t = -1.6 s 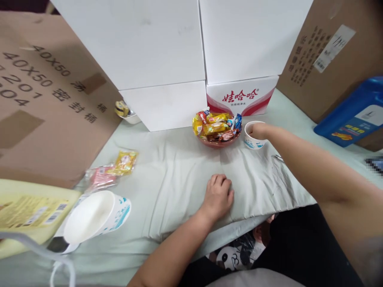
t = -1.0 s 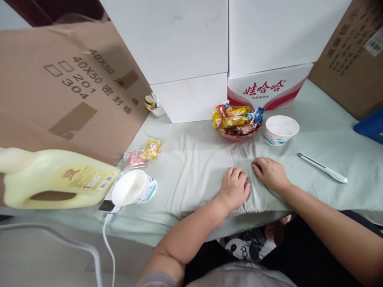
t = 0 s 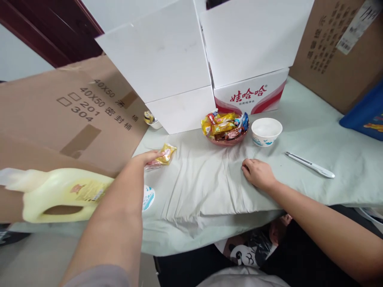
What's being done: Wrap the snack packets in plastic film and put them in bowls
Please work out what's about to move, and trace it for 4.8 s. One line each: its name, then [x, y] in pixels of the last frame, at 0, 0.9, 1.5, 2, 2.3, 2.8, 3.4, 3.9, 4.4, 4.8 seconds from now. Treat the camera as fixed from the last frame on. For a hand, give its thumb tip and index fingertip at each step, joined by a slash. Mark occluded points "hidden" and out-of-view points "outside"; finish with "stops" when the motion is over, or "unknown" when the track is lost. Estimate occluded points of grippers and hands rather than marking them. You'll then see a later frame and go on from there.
yellow snack packet: [166, 155] [233, 164] [237, 171] [233, 167] [232, 167] [233, 166] [236, 170] [237, 114] [233, 119] [233, 119]
clear plastic film: [166, 155] [233, 164] [236, 169] [225, 162] [229, 161] [228, 159] [230, 167] [237, 166] [234, 168] [232, 171]
left hand: [171, 151]/[169, 154] [227, 172]/[233, 163] [228, 176]/[233, 171] [191, 161]/[189, 158] [221, 171]/[222, 165] [223, 178]/[225, 179] [228, 180]/[228, 167] [229, 184]/[229, 171] [232, 192]/[231, 183] [216, 190]/[217, 194]
right hand: [244, 167]/[244, 167] [295, 158]/[294, 154] [252, 170]/[247, 168] [252, 167]/[248, 164] [245, 169]/[244, 161] [253, 172]/[252, 172] [240, 178]/[239, 162] [241, 123]/[242, 111] [249, 194]/[242, 179] [265, 195]/[263, 196]

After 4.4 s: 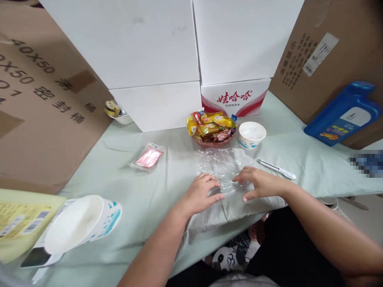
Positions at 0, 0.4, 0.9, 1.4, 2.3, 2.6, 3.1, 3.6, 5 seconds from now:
clear plastic film: [224, 171] [222, 175] [223, 183] [229, 193] [222, 188] [222, 185] [223, 185] [222, 188] [221, 179]
left hand: [222, 198]/[221, 188] [205, 198]/[207, 202] [202, 192]/[201, 196] [205, 203]/[205, 206] [202, 199]/[197, 201] [201, 195]/[198, 199] [201, 193]/[198, 194] [203, 183]/[200, 185] [194, 176]/[193, 179]
right hand: [241, 199]/[233, 183] [256, 198]/[254, 200] [242, 168]/[239, 170] [241, 167]/[249, 164] [236, 185]/[236, 160] [246, 185]/[235, 174] [250, 193]/[243, 186] [242, 201]/[230, 186] [248, 168]/[245, 163]

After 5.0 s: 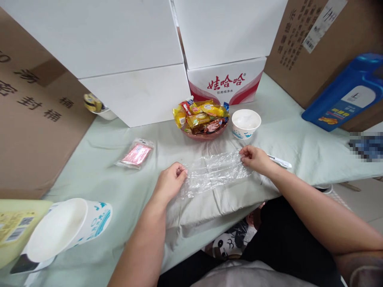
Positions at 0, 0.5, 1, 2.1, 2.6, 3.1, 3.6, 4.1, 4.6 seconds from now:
left hand: [186, 171]/[185, 174] [187, 173]/[185, 174] [187, 174]/[186, 175] [183, 169]/[180, 178] [186, 168]/[183, 164] [225, 193]/[231, 191] [225, 193]/[231, 192] [225, 194]/[231, 196] [194, 175]/[195, 172]
right hand: [242, 160]/[239, 154] [239, 155]/[239, 154] [244, 148]/[245, 145] [243, 163]/[242, 156] [241, 160]/[243, 162] [237, 162]/[235, 160] [243, 177]/[250, 179] [240, 161]/[241, 158] [245, 162]/[238, 163]

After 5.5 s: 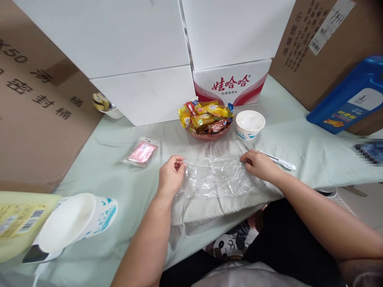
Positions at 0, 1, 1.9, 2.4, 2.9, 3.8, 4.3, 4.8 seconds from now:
clear plastic film: [215, 177] [219, 175] [216, 170] [215, 174] [212, 172] [214, 169] [226, 193] [220, 190]
left hand: [184, 165]/[184, 160] [217, 190]/[217, 170] [194, 191]/[195, 187] [183, 185]/[184, 187] [181, 174]/[179, 175] [207, 180]/[200, 164] [233, 202]/[238, 203] [210, 177]/[203, 166]
right hand: [249, 163]/[240, 161] [246, 165]/[241, 161] [247, 180]/[246, 186] [252, 180]/[249, 183] [240, 160]/[241, 160] [237, 173]/[234, 169] [236, 184]/[230, 189] [228, 177]/[224, 189]

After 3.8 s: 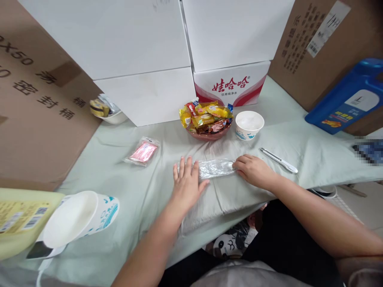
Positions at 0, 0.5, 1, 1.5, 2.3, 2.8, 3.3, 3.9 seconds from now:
clear plastic film: [214, 168] [226, 191] [220, 188] [218, 184] [221, 189] [222, 186] [222, 183] [218, 179]
left hand: [207, 180]/[201, 163] [232, 200]/[237, 201] [211, 176]/[203, 166] [203, 177]/[204, 168] [222, 189]/[224, 178] [214, 184]/[223, 171] [215, 184]/[220, 181] [206, 178]/[211, 179]
right hand: [237, 172]/[234, 169] [235, 182]/[230, 187] [228, 176]/[224, 188] [227, 189]/[221, 178] [228, 200]/[231, 203] [228, 183]/[224, 184] [221, 175]/[223, 175] [227, 178]/[221, 181]

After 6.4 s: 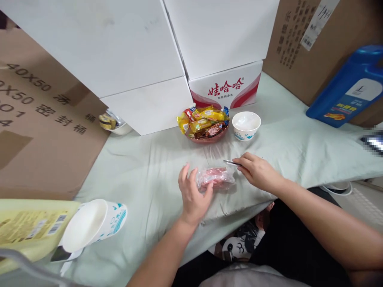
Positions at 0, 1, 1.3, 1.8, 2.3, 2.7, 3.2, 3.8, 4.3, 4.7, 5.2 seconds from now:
pink snack packet: [214, 178] [216, 179] [215, 179] [216, 179] [206, 183] [206, 185] [193, 156] [178, 122] [181, 124] [190, 124] [194, 123]
clear plastic film: [215, 179] [209, 179] [209, 180] [217, 198] [209, 202] [204, 203] [206, 187] [206, 179] [208, 178] [208, 175] [206, 170]
white utility knife: [237, 164] [272, 157] stops
left hand: [209, 183]/[203, 173] [188, 177]/[182, 168] [194, 181]/[196, 180] [197, 189]/[199, 181] [201, 180]/[202, 171] [203, 184]/[200, 171] [209, 194]/[210, 179] [209, 194]/[211, 184] stops
right hand: [240, 166]/[233, 161] [234, 171]/[231, 161] [239, 171]/[233, 171] [238, 180]/[241, 181] [220, 191]/[209, 177] [215, 192]/[208, 174] unknown

